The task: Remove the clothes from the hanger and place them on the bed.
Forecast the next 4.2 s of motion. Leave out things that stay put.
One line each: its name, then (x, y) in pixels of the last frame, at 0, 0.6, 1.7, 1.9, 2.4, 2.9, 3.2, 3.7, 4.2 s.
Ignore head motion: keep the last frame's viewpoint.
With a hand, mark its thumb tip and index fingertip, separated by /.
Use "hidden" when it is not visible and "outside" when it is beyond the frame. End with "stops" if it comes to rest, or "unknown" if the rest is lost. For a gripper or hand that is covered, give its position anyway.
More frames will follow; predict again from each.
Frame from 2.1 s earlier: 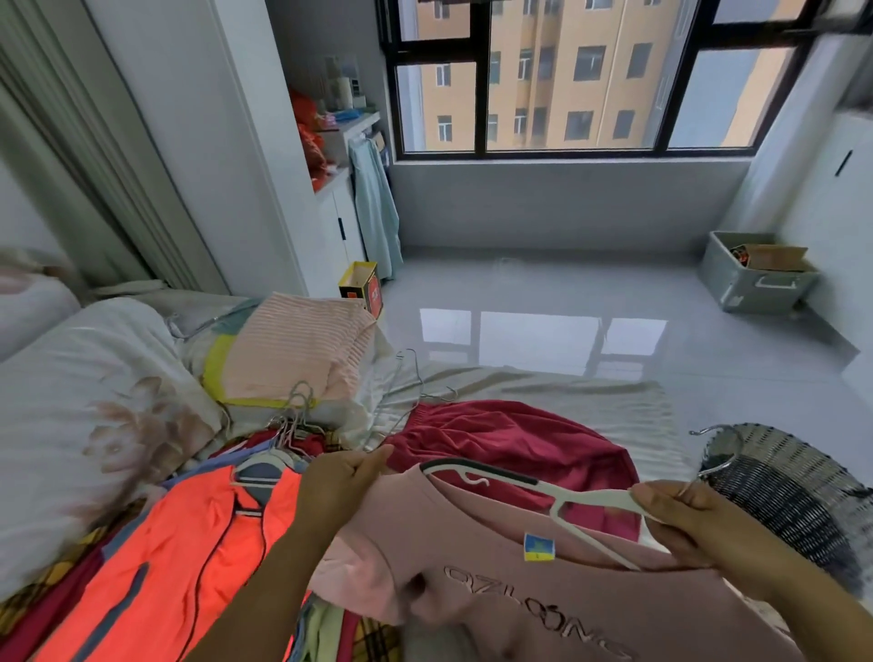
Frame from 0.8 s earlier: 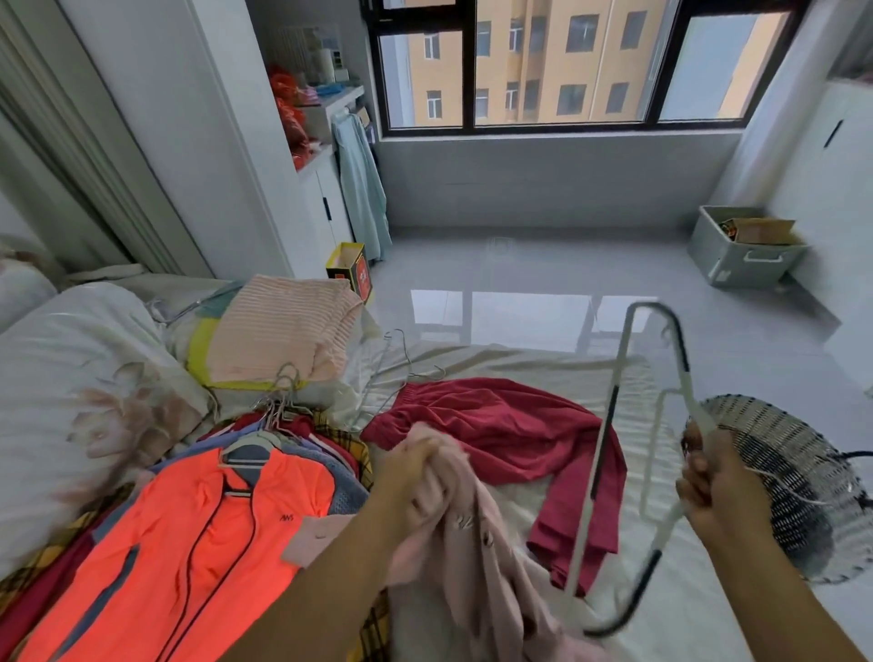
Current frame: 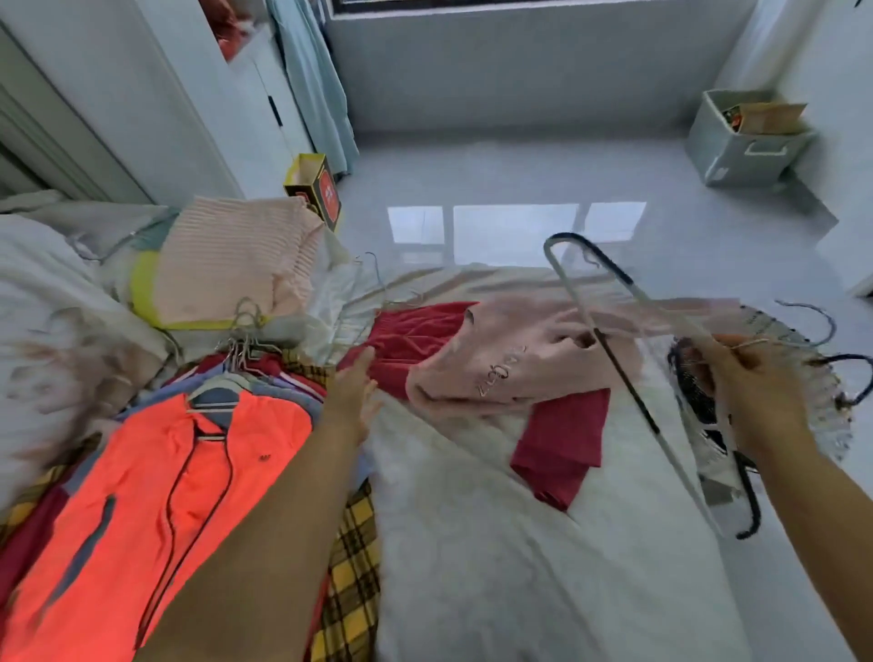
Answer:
white hanger with black grips: (662, 375) (394, 341) (364, 329) stops
neon orange jacket: (157, 512) (157, 512) (170, 500) (160, 492) (322, 494) (393, 519) (370, 523) (382, 508) (576, 303)
white hanger with black grips: (218, 399) (218, 399) (192, 401) (195, 391) (386, 419) (600, 356) (641, 415) (625, 446) (652, 395)
left hand: (374, 347)/(383, 355) (276, 494)/(283, 497) (151, 385)/(156, 388) (163, 385)/(167, 378) (263, 373)/(265, 383) (439, 422)/(441, 423) (502, 508)/(509, 457) (536, 411)/(530, 410) (481, 278)/(483, 275)
right hand: (701, 332)/(692, 335) (393, 305)/(389, 304) (233, 399)/(233, 389) (178, 383)/(197, 369) (390, 367)/(403, 392) (639, 390)/(611, 384) (688, 442)/(661, 438) (674, 462)/(650, 457) (686, 400)/(639, 384)

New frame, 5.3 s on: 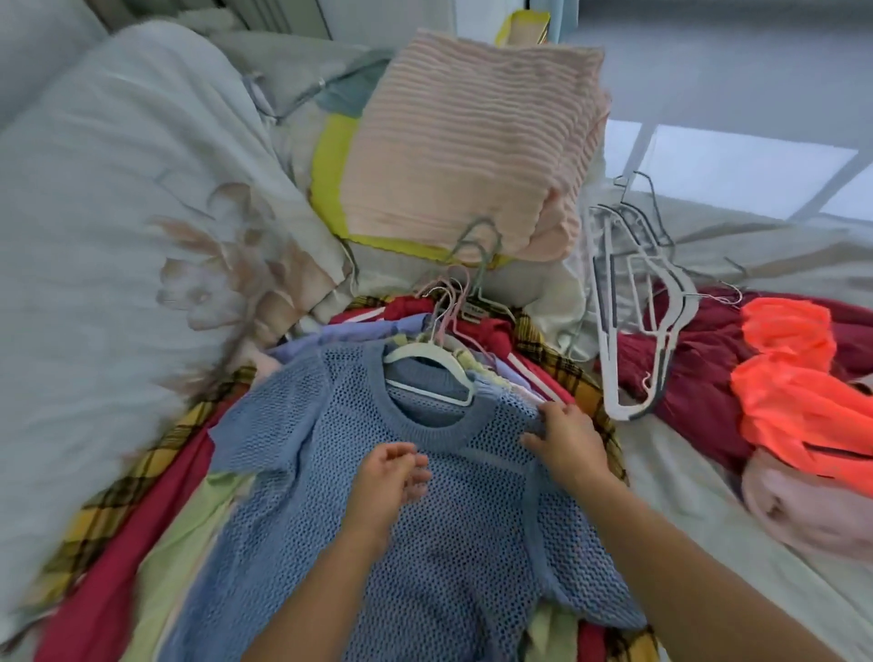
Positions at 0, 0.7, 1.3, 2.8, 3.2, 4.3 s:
blue knit top: (416, 525) hidden hidden outside stops
white hanger with black grips: (428, 375) (624, 446) (773, 343) hidden (657, 326) hidden
green lettered hoodie: (184, 560) (184, 560) (184, 560) (184, 560) (310, 557) (559, 550)
thin pink hanger: hidden hidden hidden (456, 328) (484, 343) hidden
left hand: (409, 456)/(416, 453) (744, 478)/(718, 470) unknown
right hand: (521, 431)/(536, 406) outside outside unknown

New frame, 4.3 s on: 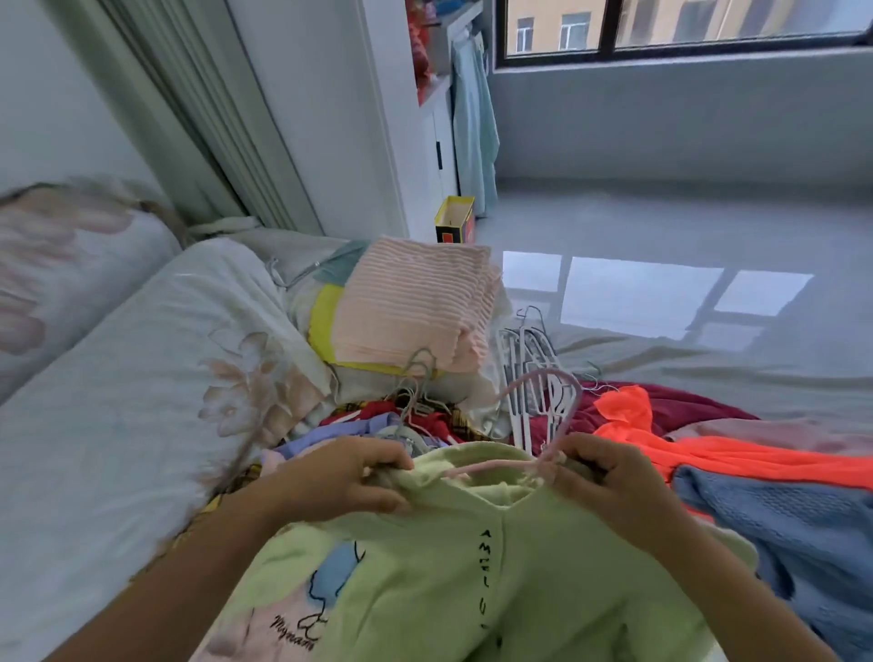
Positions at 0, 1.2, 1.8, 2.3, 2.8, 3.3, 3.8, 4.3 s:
green lettered hoodie: (491, 573) (735, 596) (667, 580) (743, 577) outside (772, 529) stops
thin pink hanger: (511, 457) outside outside (571, 416) (537, 523) (544, 453) (549, 405) (552, 370)
left hand: (424, 517)/(424, 482) outside outside/(839, 600) (578, 442)/(521, 497) (518, 455)/(521, 489) unknown
right hand: (527, 467)/(529, 463) outside outside outside outside unknown

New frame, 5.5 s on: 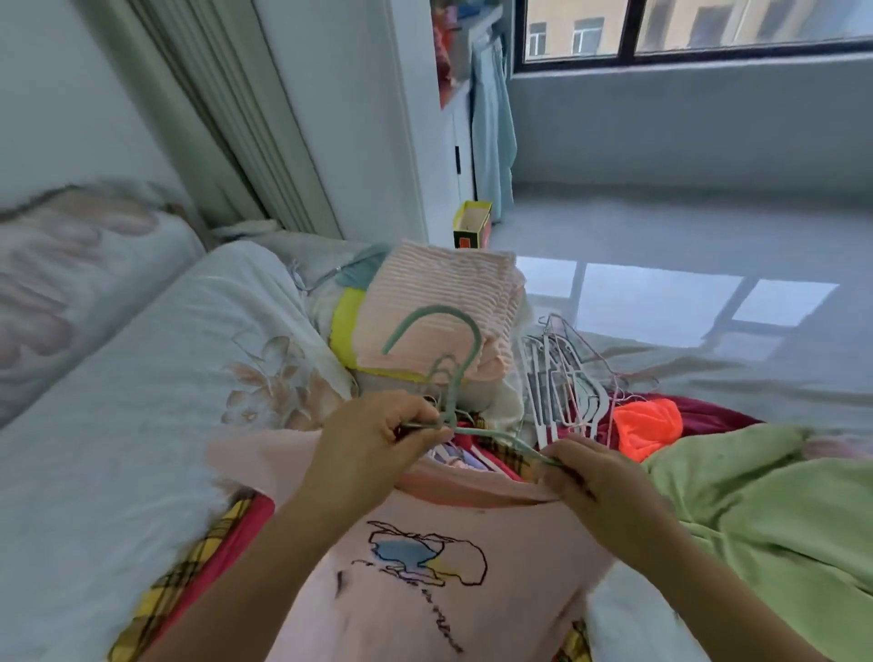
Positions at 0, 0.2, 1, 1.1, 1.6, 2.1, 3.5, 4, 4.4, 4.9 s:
pink graphic T-shirt: (436, 560) (557, 656) outside outside outside outside hidden (785, 573) stops
thin green hanger: (450, 430) (511, 440) (574, 494) (573, 504) (566, 424) (731, 283) (533, 527) (575, 441) (584, 395) (552, 406)
left hand: (450, 430)/(446, 424) (565, 474)/(516, 506) (595, 582)/outside (587, 591)/outside (495, 472)/(501, 587) (621, 379)/(686, 475) (510, 435)/(519, 441) (580, 393)/(575, 382) (585, 471)/(578, 461) (415, 458)/(408, 430)
right hand: (538, 464)/(536, 469) (628, 465)/(623, 467) outside outside outside outside outside unknown

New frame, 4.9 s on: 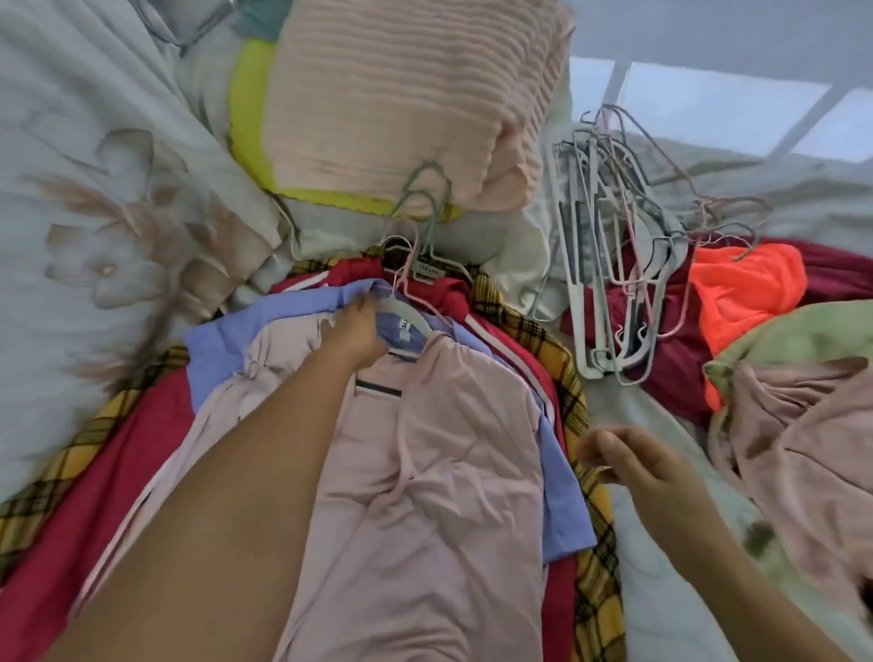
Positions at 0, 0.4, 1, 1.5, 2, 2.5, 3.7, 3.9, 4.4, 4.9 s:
pale pink blouse: (396, 505) (357, 551) outside outside outside outside outside outside outside outside
white hanger with black grips: (393, 341) (364, 392) (329, 649) hidden hidden hidden outside (822, 553) (732, 239) (676, 230)
lavender collared shirt: (259, 334) (259, 334) (259, 334) (259, 334) (259, 334) (259, 334) (259, 334) (259, 334) (259, 334) (362, 508)
left hand: (380, 337)/(370, 295) (363, 361)/(359, 355) (319, 537)/(282, 574) unknown
right hand: (597, 436)/(578, 446) (514, 423)/(506, 410) (468, 614)/(473, 513) outside unknown

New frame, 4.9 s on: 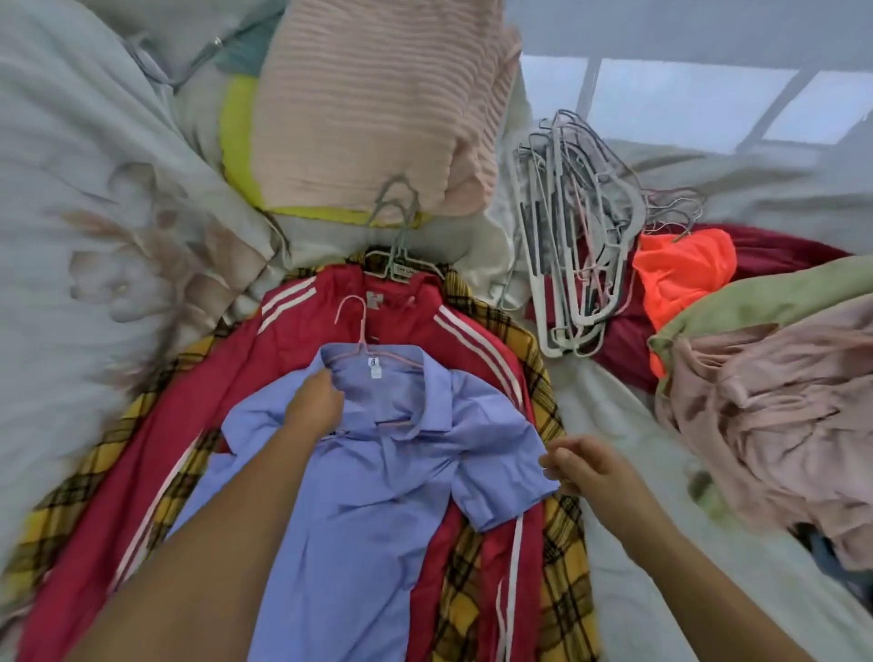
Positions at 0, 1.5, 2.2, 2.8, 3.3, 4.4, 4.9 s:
lavender collared shirt: (362, 491) (498, 614) (722, 614) (669, 546) (700, 567) outside outside
thin pink hanger: (368, 358) hidden hidden hidden hidden (615, 295) (605, 212)
right hand: (554, 450)/(543, 452) outside unknown

